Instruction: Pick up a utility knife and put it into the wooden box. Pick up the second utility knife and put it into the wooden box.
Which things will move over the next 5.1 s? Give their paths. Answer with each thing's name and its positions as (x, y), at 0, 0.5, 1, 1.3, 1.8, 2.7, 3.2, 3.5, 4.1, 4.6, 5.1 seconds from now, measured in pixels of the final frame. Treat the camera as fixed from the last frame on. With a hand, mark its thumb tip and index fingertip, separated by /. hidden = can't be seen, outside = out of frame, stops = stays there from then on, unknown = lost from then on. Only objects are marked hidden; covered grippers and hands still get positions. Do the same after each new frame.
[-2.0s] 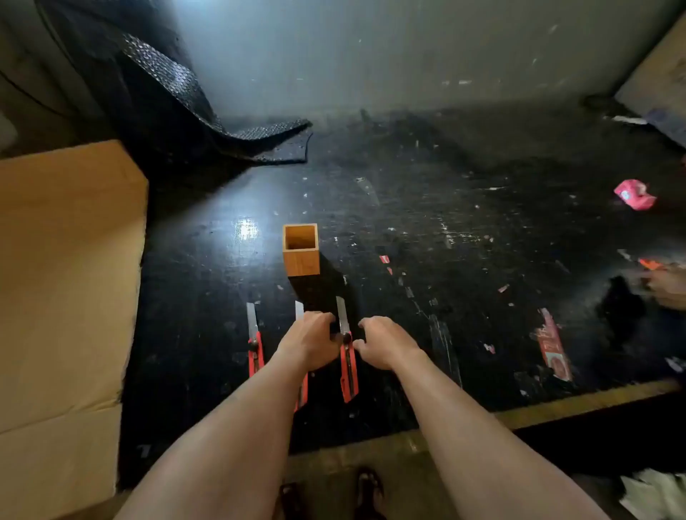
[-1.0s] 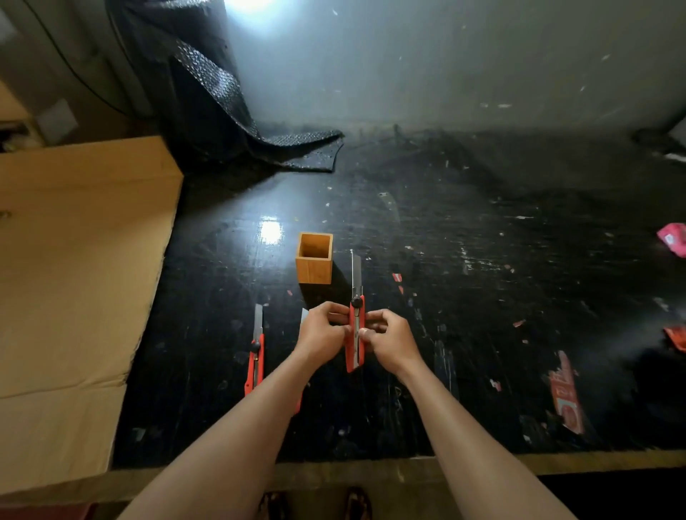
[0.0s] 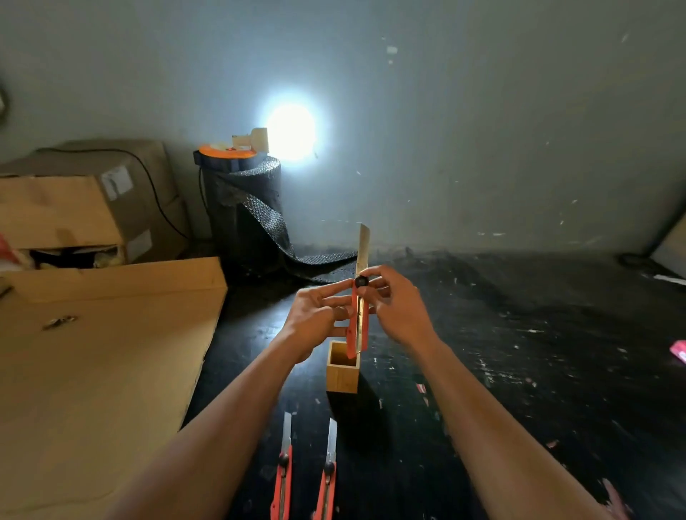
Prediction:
red utility knife: (359, 306) (350, 292) (351, 282) (351, 280) (352, 278) (349, 300) (352, 324) (348, 347) (349, 355) (351, 360) (351, 360)
red utility knife: (328, 477) (328, 477) (328, 477) (328, 477) (328, 477) (328, 477) (328, 477) (328, 477) (328, 477) (328, 477) (327, 497)
left hand: (344, 323)/(354, 291) (343, 289)/(346, 267) (341, 282)/(345, 257) (342, 280)/(346, 254) (342, 277)/(345, 251) (342, 304)/(344, 276) (345, 350)/(332, 328) (348, 376)/(327, 346) (346, 375)/(334, 348) (338, 404)/(331, 384) (329, 506)/(331, 498)
right hand: (361, 288)/(361, 279) (354, 295)/(349, 283) (353, 309)/(350, 298) (348, 307)/(356, 295) (349, 307)/(350, 289) (351, 296)/(358, 279) (355, 320)/(355, 309) (351, 339)/(350, 338) (357, 345)/(354, 341) (350, 378)/(352, 367) (337, 511)/(332, 504)

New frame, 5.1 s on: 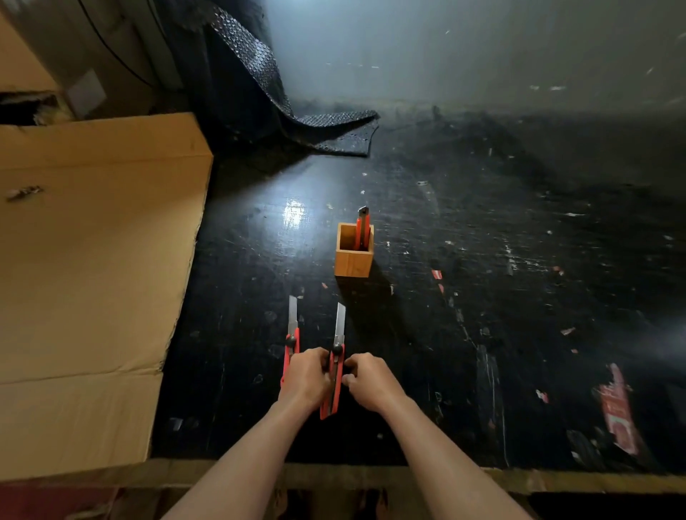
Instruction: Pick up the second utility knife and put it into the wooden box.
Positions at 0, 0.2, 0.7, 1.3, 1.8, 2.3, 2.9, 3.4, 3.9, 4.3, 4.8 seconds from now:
red utility knife: (336, 367) (338, 371) (349, 304) (367, 185) (381, 152) (388, 144) (379, 137) (376, 113) (375, 109) (376, 111) (376, 128)
left hand: (337, 371)/(339, 364) (336, 377)/(342, 361) (343, 312)/(345, 291) (346, 213)/(362, 172) (365, 176)/(375, 134) (369, 165)/(381, 124) (364, 152)/(369, 113) (360, 129)/(370, 84) (358, 125)/(370, 78) (362, 120)/(369, 78) (361, 145)/(364, 104)
right hand: (345, 375)/(341, 368) (344, 379)/(341, 367) (354, 316)/(356, 299) (377, 167)/(368, 135) (383, 142)/(376, 122) (388, 142)/(384, 122) (373, 170)/(372, 156) (368, 163)/(371, 146) (363, 155)/(374, 129) (371, 160)/(369, 135) (375, 140)/(387, 121)

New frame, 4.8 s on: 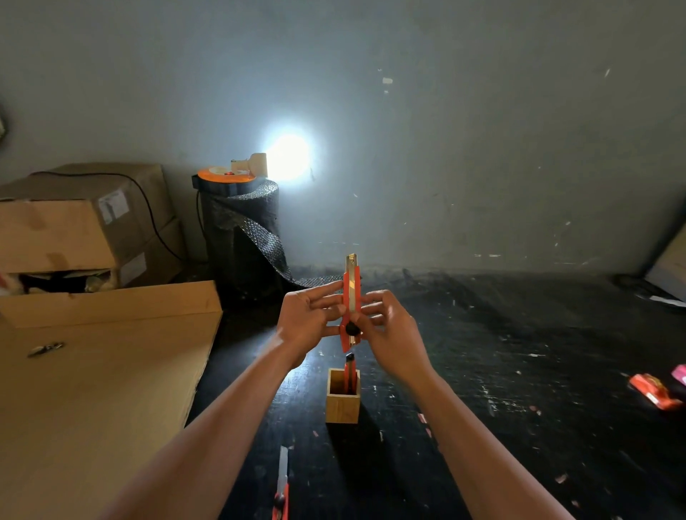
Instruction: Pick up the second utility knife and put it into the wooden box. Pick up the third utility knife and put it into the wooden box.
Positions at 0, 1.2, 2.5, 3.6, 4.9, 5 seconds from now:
red utility knife: (352, 302) (341, 376) stops
red utility knife: (281, 492) (281, 492) (273, 509) (325, 391) (352, 303) (353, 302)
left hand: (343, 312)/(344, 287) (336, 394)/(331, 373) outside/(274, 512) (324, 413)/(327, 385) (340, 319)/(344, 293) (342, 319)/(346, 293)
right hand: (352, 309)/(359, 297) (347, 375)/(345, 372) (292, 519)/(292, 506) (335, 410)/(337, 389) (352, 332)/(349, 314) (351, 331)/(352, 320)

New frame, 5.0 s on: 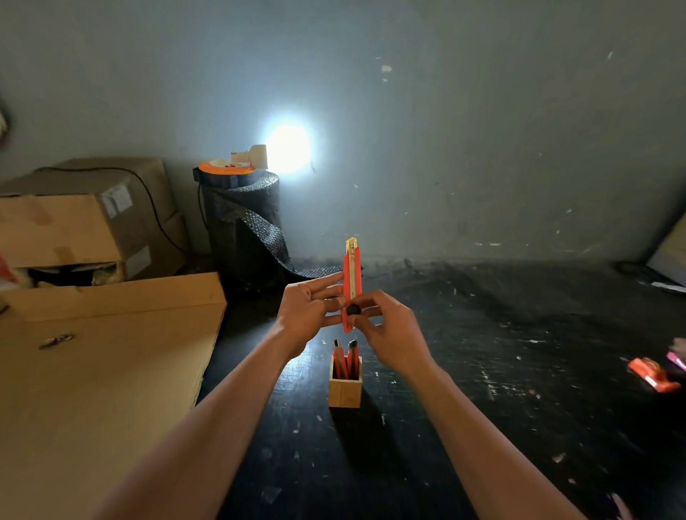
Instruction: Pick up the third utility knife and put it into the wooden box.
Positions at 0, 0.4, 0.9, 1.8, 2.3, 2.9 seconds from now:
red utility knife: (352, 285) (355, 283) (357, 285) (342, 309) (353, 328) (349, 357)
left hand: (342, 304)/(346, 279) (345, 301)/(348, 277) (347, 304)/(350, 279) (330, 331)/(339, 303) (334, 355)/(325, 333) (348, 379)/(333, 353)
right hand: (351, 315)/(352, 304) (351, 312)/(357, 303) (356, 319)/(354, 300) (346, 300)/(359, 279) (355, 324)/(359, 322) (354, 359)/(352, 359)

